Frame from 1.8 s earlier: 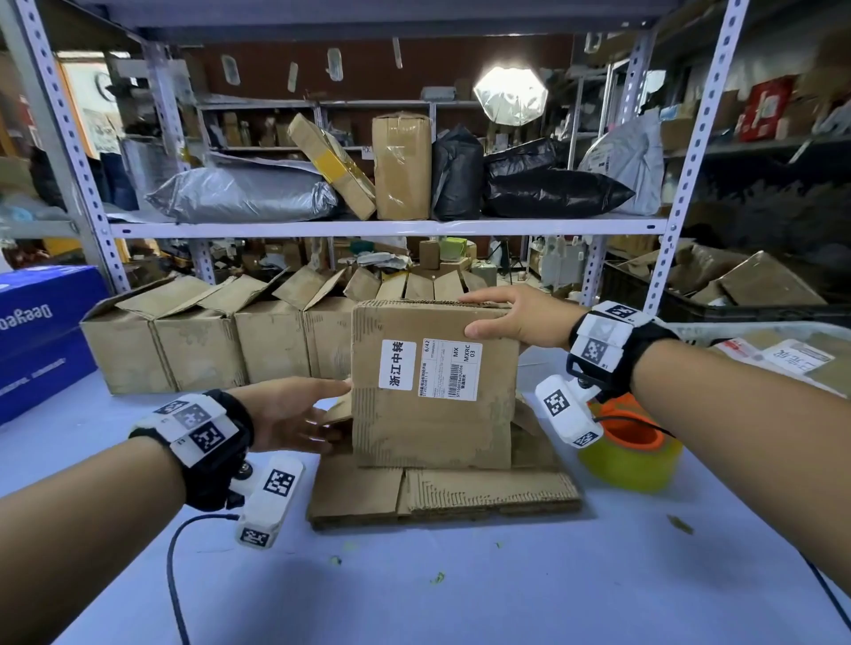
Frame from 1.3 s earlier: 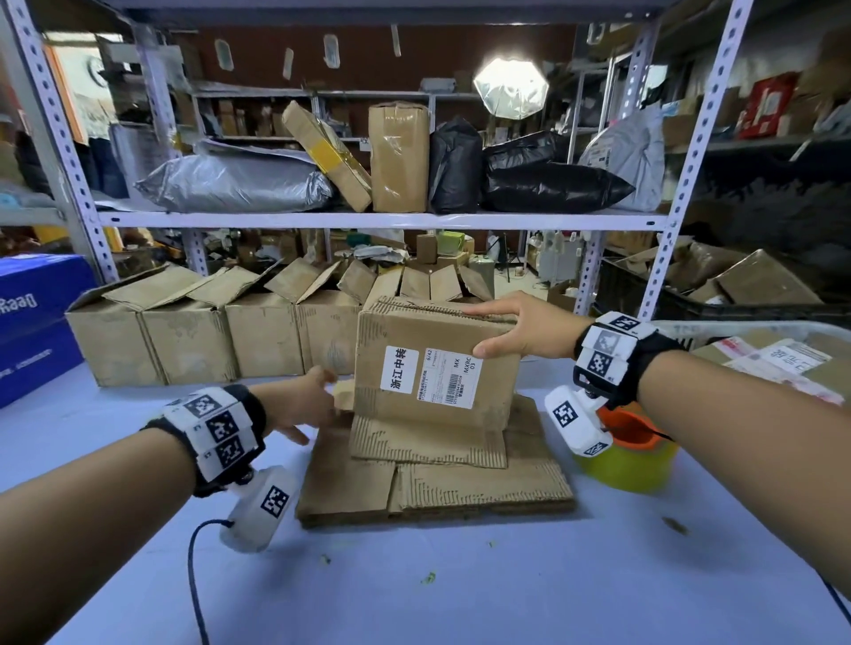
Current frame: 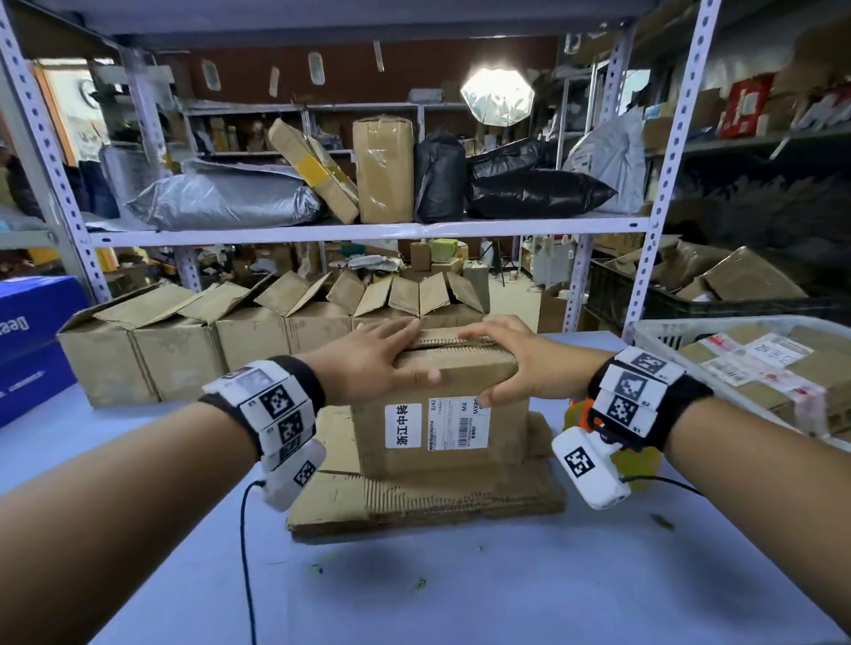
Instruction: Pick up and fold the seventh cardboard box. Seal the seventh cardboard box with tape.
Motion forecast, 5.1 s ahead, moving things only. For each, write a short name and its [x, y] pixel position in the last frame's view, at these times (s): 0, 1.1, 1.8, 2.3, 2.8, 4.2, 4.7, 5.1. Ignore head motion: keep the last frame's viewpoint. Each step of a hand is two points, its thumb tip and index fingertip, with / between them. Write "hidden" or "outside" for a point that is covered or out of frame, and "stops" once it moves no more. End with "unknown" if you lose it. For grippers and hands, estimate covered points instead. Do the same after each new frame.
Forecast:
orange tape dispenser with tape roll: [614, 439] [614, 439] [585, 377] [521, 249] [474, 280] [486, 231] [482, 279] [467, 294]
left hand: [442, 373]/[421, 320] [443, 386]/[444, 329] [452, 376]/[433, 310] [450, 376]/[440, 325] [445, 357]/[435, 327] [343, 230]/[346, 231] [328, 290]/[323, 309] [347, 358]/[341, 374]
right hand: [477, 399]/[457, 332] [553, 337]/[562, 316] [613, 390]/[602, 388] [539, 247]/[529, 247] [488, 293]/[473, 253] [515, 246]/[479, 204] [526, 273]/[479, 248] [499, 287]/[464, 255]

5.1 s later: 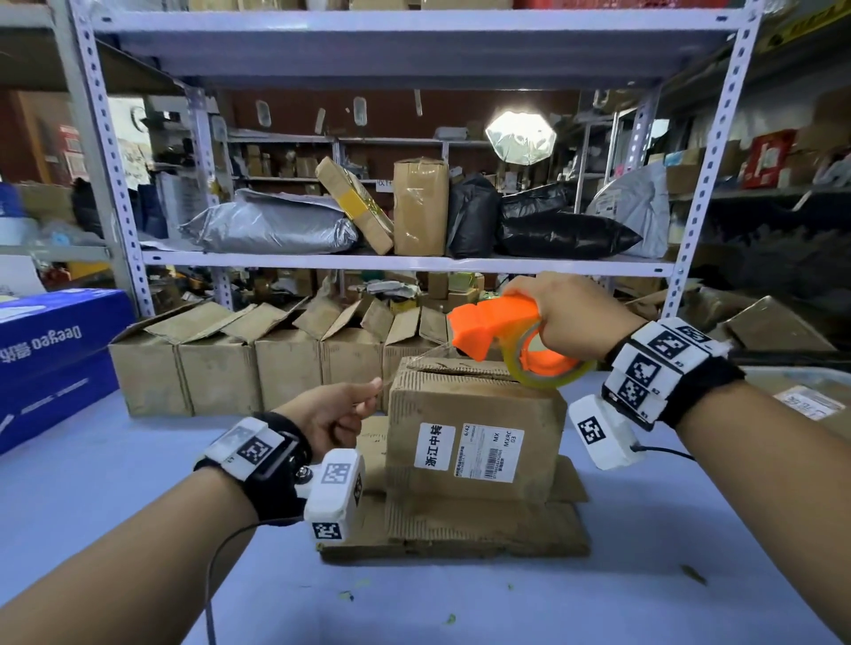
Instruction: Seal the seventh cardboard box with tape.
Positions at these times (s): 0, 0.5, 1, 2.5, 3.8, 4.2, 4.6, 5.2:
cardboard box with white labels: [475, 436] [475, 436] [474, 435] [474, 437] [494, 433] stops
orange tape dispenser with tape roll: [524, 338] [532, 336] [529, 337] [525, 341] [602, 435] [607, 441] [635, 446] [652, 460]
left hand: [381, 385]/[376, 400] [374, 362]/[375, 365] [397, 388]/[393, 411] [482, 418]/[450, 367] [552, 422]/[507, 364] stops
right hand: [534, 326]/[501, 293] [547, 326]/[510, 299] [546, 324]/[505, 297] [544, 314]/[497, 293] [595, 452]/[582, 397] [609, 431]/[571, 370] [631, 436]/[594, 377] [646, 437]/[594, 398]

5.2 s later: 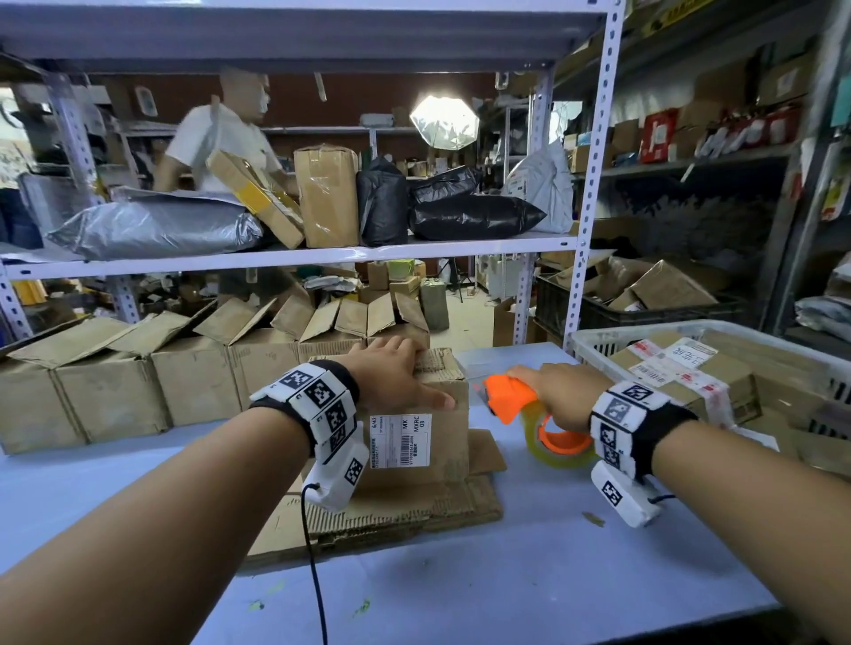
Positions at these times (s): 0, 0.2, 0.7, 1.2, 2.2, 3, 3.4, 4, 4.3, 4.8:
cardboard box with white labels: [403, 423] [403, 423] [402, 422] [403, 420] [400, 427] [396, 426] [391, 427] stops
orange tape dispenser with tape roll: [547, 422] [524, 423] [520, 439] [518, 423] [492, 436] stops
left hand: [456, 401]/[419, 351] [456, 402]/[418, 353] [455, 401]/[417, 351] [455, 401]/[418, 348] [433, 380]/[427, 365] [380, 365]/[366, 351] [335, 364]/[354, 341] [331, 368]/[347, 348] [353, 362]/[326, 350] [323, 373]/[325, 347]
right hand: [551, 401]/[504, 371] [515, 397]/[480, 382] [527, 428]/[493, 416] [525, 408]/[504, 389] [413, 338]/[416, 336] [372, 361]/[417, 336] [415, 364]/[422, 317] [420, 364]/[440, 329] [419, 353]/[410, 380] [430, 363]/[423, 383]

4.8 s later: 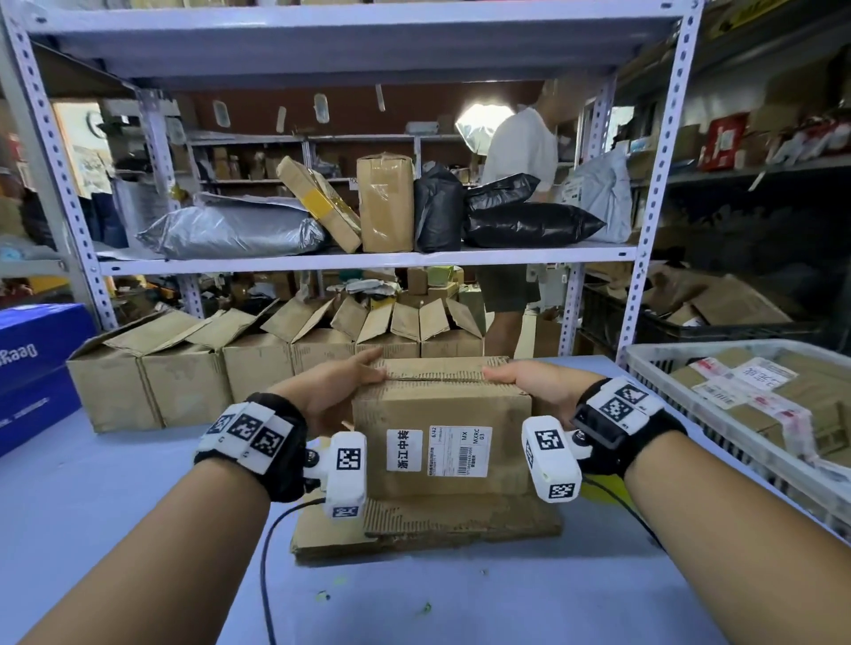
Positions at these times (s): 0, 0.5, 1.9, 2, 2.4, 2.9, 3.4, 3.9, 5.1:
cardboard box with white labels: [443, 434] [443, 343] [426, 416] [429, 423] [438, 427] [438, 423] [438, 427] [438, 436] [432, 432]
left hand: [385, 374]/[384, 349] [329, 242]/[358, 253] [364, 371]/[380, 361] [376, 396]/[402, 341] [394, 379]/[424, 387] [372, 366]/[397, 362] [378, 393]/[366, 318] [449, 387]/[430, 360] [396, 437]/[398, 354]
right hand: [490, 370]/[480, 390] [529, 261]/[506, 276] [509, 371]/[505, 322] [514, 385]/[507, 322] [513, 355]/[556, 288] [508, 348]/[481, 367] [489, 375]/[506, 322] [489, 369]/[479, 373] [481, 430]/[450, 375]

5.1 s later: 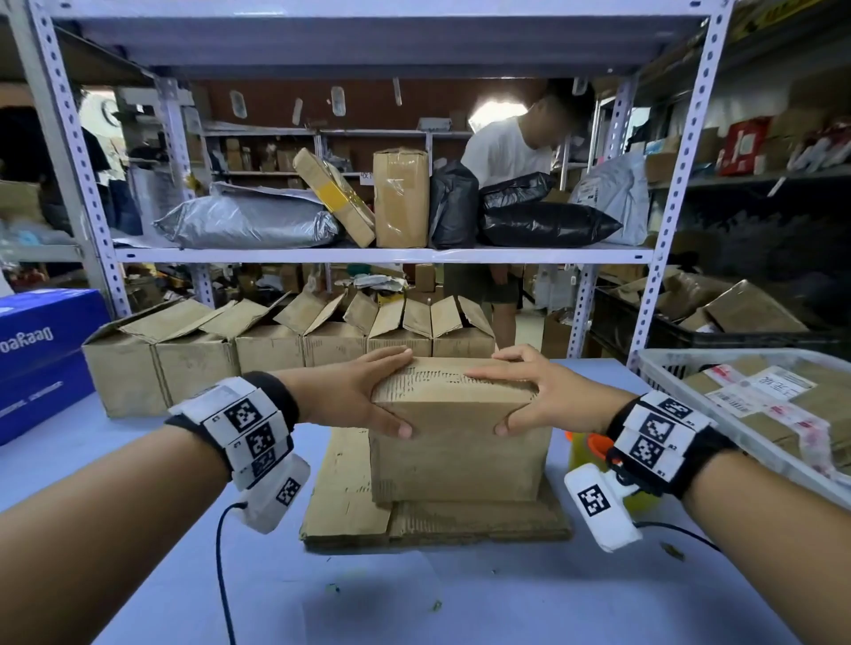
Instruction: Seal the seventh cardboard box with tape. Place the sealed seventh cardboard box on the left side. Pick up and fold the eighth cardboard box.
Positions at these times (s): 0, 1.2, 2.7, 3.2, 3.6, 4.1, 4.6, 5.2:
cardboard box with white labels: [456, 430] [506, 329] [519, 335] stops
plain brown cardboard box: [436, 513] [436, 513] [440, 473] [435, 441] [440, 416] [435, 361] [456, 358] [434, 380]
left hand: [410, 433]/[412, 350] [418, 482]/[449, 417] [400, 455]/[360, 413] [389, 402]/[362, 374] [406, 355]/[387, 379] [391, 343]/[383, 285] [401, 364]/[396, 278] [377, 398]/[380, 322]
right hand: [495, 429]/[465, 373] [497, 328]/[514, 326] [483, 408]/[497, 407] [474, 383]/[500, 384] [477, 377]/[483, 383] [485, 356]/[475, 345] [511, 337]/[510, 303] [477, 384]/[490, 290]

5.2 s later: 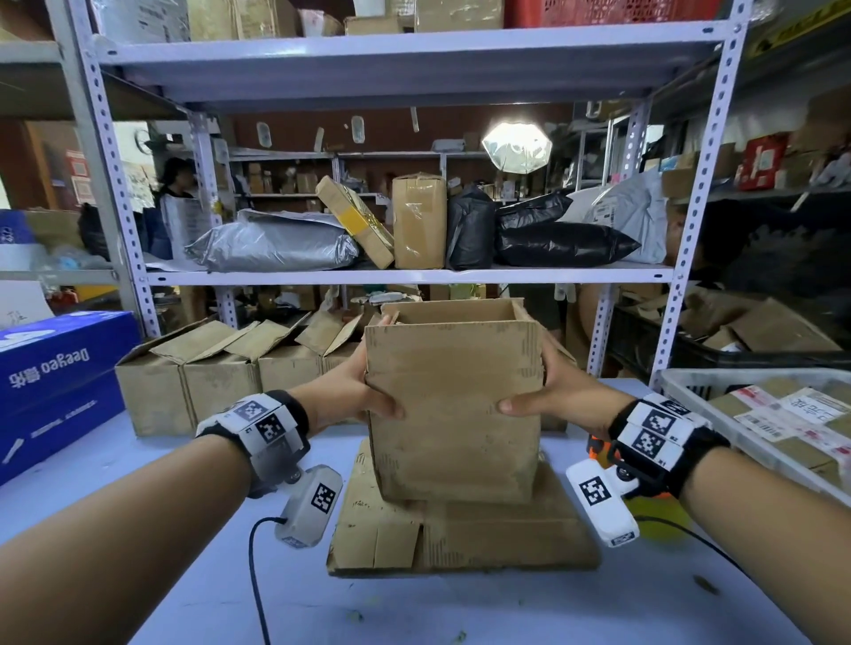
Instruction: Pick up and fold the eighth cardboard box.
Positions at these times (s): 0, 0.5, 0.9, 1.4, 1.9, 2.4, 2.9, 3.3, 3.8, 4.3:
orange tape dispenser with tape roll: [646, 505] [646, 505] [646, 505] [646, 505] [646, 505] [646, 505] [646, 505] [646, 505] [646, 505] [641, 487]
plain brown cardboard box: [455, 403] [459, 406] [463, 417] [459, 416] [459, 420] [459, 430] stops
left hand: [399, 421]/[401, 345] [421, 366]/[406, 359] [424, 365]/[409, 361] [420, 365]/[416, 362] [410, 348]/[415, 352] [418, 352]/[410, 352] [469, 347]/[454, 342] [487, 368]/[465, 339] stops
right hand: [498, 408]/[510, 313] [506, 418]/[491, 347] [515, 424]/[494, 362] [507, 423]/[496, 356] [514, 345]/[497, 342] [512, 349]/[498, 344] [517, 349]/[490, 346] [519, 351]/[491, 350] [589, 395]/[592, 381] [632, 456]/[658, 460]

